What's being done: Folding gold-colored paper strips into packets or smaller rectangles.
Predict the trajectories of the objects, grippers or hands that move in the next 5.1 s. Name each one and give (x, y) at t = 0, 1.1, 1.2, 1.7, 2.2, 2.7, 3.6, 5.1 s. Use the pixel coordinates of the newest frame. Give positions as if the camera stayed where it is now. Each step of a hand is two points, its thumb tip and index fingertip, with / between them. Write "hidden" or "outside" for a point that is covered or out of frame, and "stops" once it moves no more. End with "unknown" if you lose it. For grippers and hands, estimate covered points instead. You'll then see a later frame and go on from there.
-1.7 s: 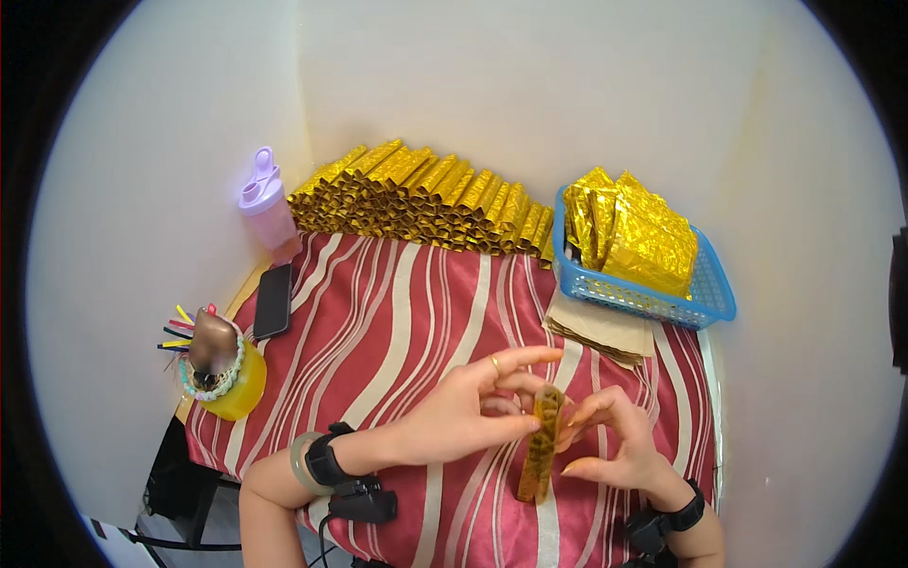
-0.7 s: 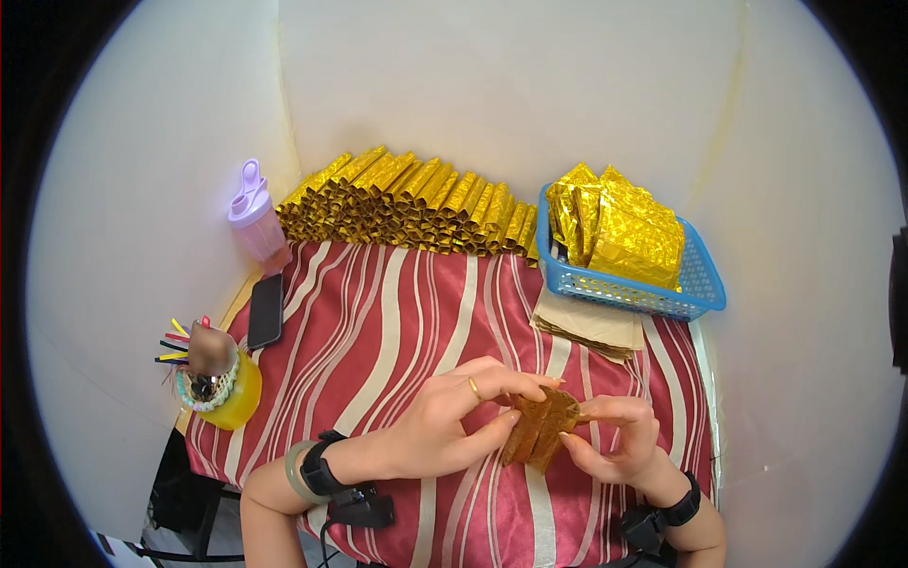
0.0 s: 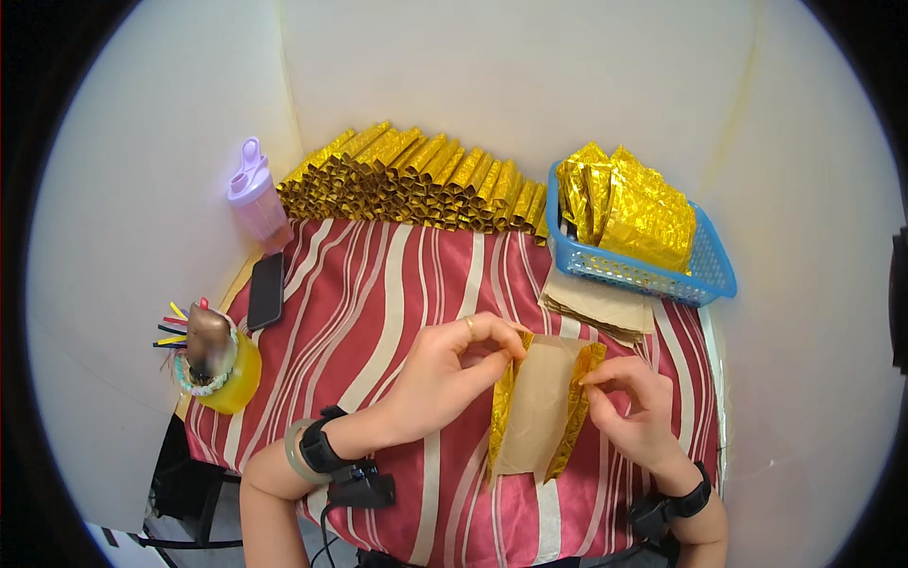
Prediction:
left hand: (505, 362)/(517, 329) (516, 447)/(518, 404) (516, 447)/(520, 404) (507, 449)/(523, 428) (504, 436)/(509, 428) (508, 431)/(514, 426) (535, 393)/(551, 365) (544, 416)/(543, 378)
right hand: (584, 395)/(588, 370) (560, 425)/(558, 385) (557, 428)/(559, 385) (562, 415)/(563, 400) (574, 422)/(573, 404) (568, 413)/(565, 396) (562, 408)/(546, 355) (556, 428)/(567, 405)

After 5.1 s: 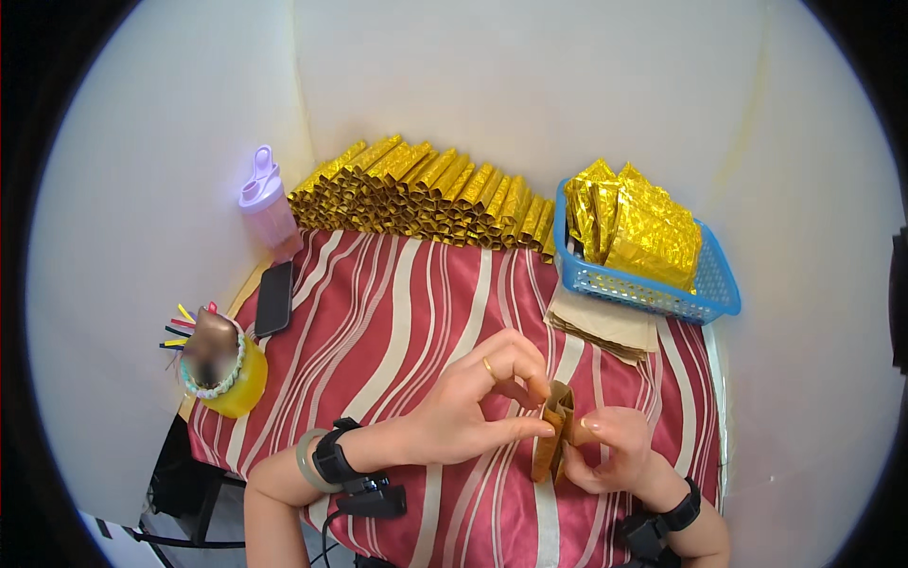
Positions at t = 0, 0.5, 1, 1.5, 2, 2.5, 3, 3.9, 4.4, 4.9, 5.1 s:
gold foil paper sheet with tan backing: (552, 432) (544, 431) (543, 428) (547, 418) (547, 420) (547, 423) (542, 434) (539, 432) stops
left hand: (546, 433)/(546, 397) (542, 440)/(537, 407) (540, 435)/(541, 376) (538, 437)/(548, 378) (539, 435)/(548, 381) (540, 425)/(547, 374) (533, 392)/(535, 356) (520, 360)/(530, 347) (517, 411)/(514, 387) (493, 429)/(512, 422) (486, 450)/(514, 447)
right hand: (558, 445)/(569, 423) (552, 443)/(574, 427) (555, 442)/(576, 420) (560, 433)/(588, 412) (555, 439)/(580, 414) (554, 437)/(563, 403) (556, 437)/(563, 392) (560, 424)/(562, 376) (542, 436)/(540, 402) (569, 450)/(539, 430) (572, 465)/(558, 456)

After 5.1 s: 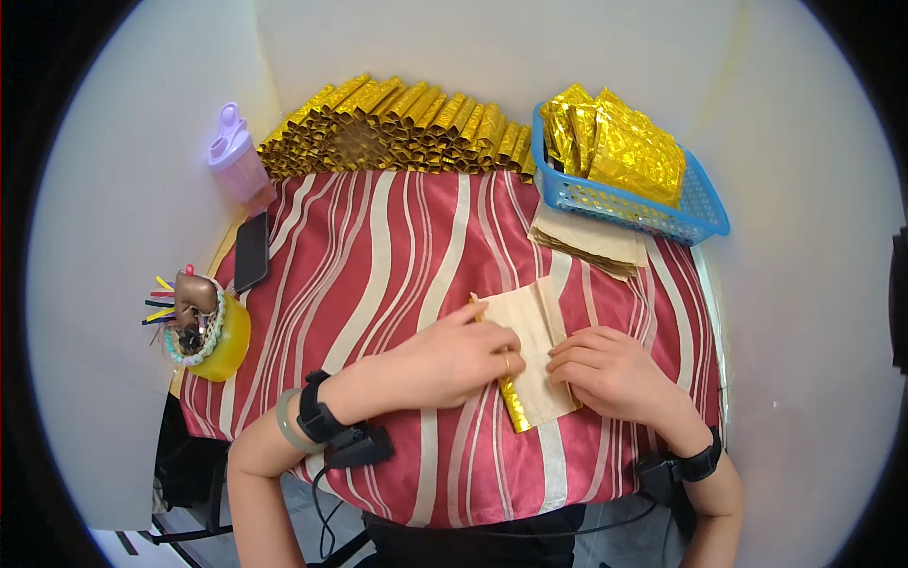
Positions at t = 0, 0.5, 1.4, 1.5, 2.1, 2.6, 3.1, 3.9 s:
gold foil paper sheet with tan backing: (528, 352) (538, 354) (538, 334) (538, 334) (537, 332) (538, 334) (564, 378) (566, 396)
left hand: (480, 378)/(510, 373) (489, 422)/(489, 405) (499, 394)/(498, 383) (496, 399)/(516, 385) (470, 410)/(509, 398) (452, 414)/(484, 399) (497, 392)/(501, 347) (506, 393)/(514, 370)
right hand: (571, 389)/(556, 378) (594, 405)/(592, 394) (594, 385)/(603, 376) (592, 388)/(602, 380) (599, 419)/(587, 383) (609, 412)/(598, 378) (534, 469)/(519, 445) (578, 360)/(570, 332)

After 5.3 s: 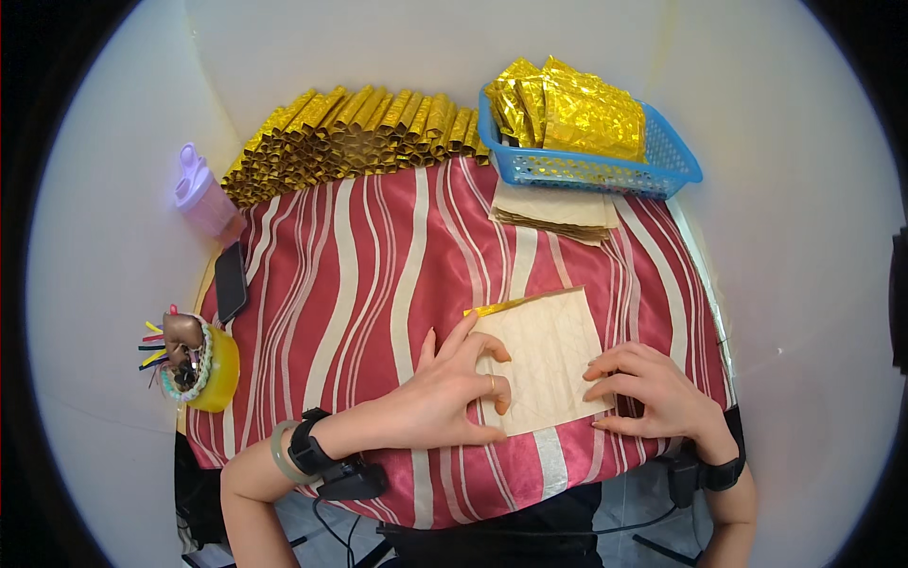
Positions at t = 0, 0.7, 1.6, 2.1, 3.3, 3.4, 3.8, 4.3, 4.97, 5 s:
gold foil paper sheet with tan backing: (542, 361) (538, 358) (542, 359) (540, 359) (536, 326) (541, 326) (541, 322) (535, 325) stops
left hand: (491, 435)/(491, 411) (489, 428)/(487, 419) (485, 430)/(483, 420) (483, 432)/(495, 413) (479, 356)/(488, 349) (485, 353)/(496, 338) (480, 337)/(483, 297) (480, 364)/(489, 279) (482, 382)/(479, 339) (481, 383)/(476, 351)
right hand: (602, 423)/(597, 401) (597, 419)/(606, 399) (603, 418)/(608, 404) (601, 401)/(607, 390) (564, 288)/(561, 273) (569, 291)/(571, 263) (591, 304)/(597, 283) (578, 377)/(585, 286) (580, 395)/(604, 291) (580, 392)/(605, 296)

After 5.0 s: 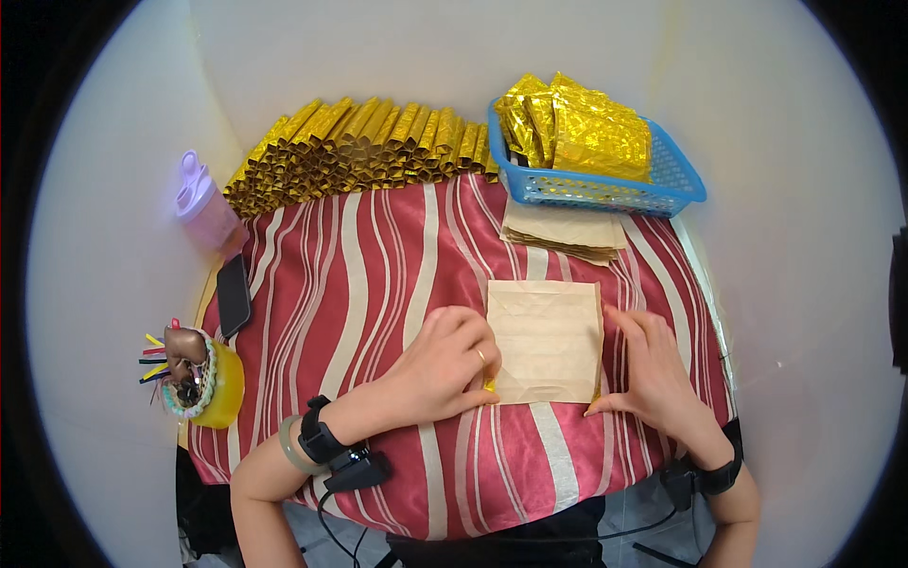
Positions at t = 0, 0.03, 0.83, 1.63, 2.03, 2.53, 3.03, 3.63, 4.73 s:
left hand: (493, 402)/(491, 360) (492, 402)/(487, 372) (484, 397)/(495, 387) (490, 405)/(485, 392) (485, 404)/(480, 389) (492, 386)/(480, 378) (494, 377)/(490, 363) (492, 377)/(489, 359) (492, 384)/(488, 377)
right hand: (588, 412)/(612, 312) (588, 410)/(614, 317) (602, 395)/(600, 380) (608, 388)/(607, 378) (599, 394)/(601, 383) (595, 384)/(601, 374) (594, 385)/(599, 375) (601, 388)/(605, 361) (605, 381)/(610, 364)

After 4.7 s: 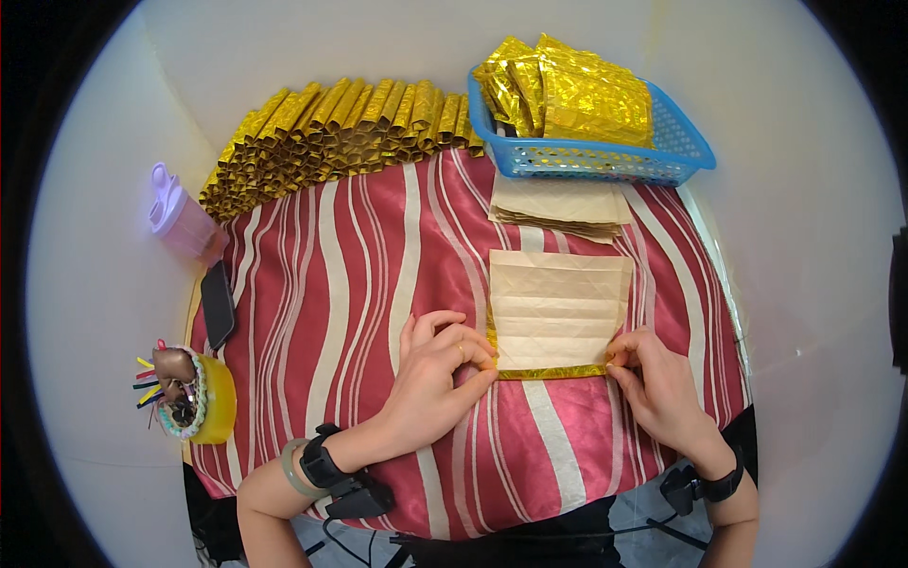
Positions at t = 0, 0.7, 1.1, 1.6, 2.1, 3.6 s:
gold foil paper sheet with tan backing: (558, 317) (554, 319) (548, 332) (552, 337) stops
left hand: (490, 379)/(485, 372) (489, 374)/(485, 362) (485, 414)/(488, 403) (490, 421)/(488, 415) (492, 406)/(488, 401) (480, 417)/(518, 406)
right hand: (613, 371)/(617, 353) (614, 378)/(611, 355) (609, 393)/(611, 378) (611, 394)/(613, 384) (610, 386)/(614, 370) (617, 392)/(618, 374)

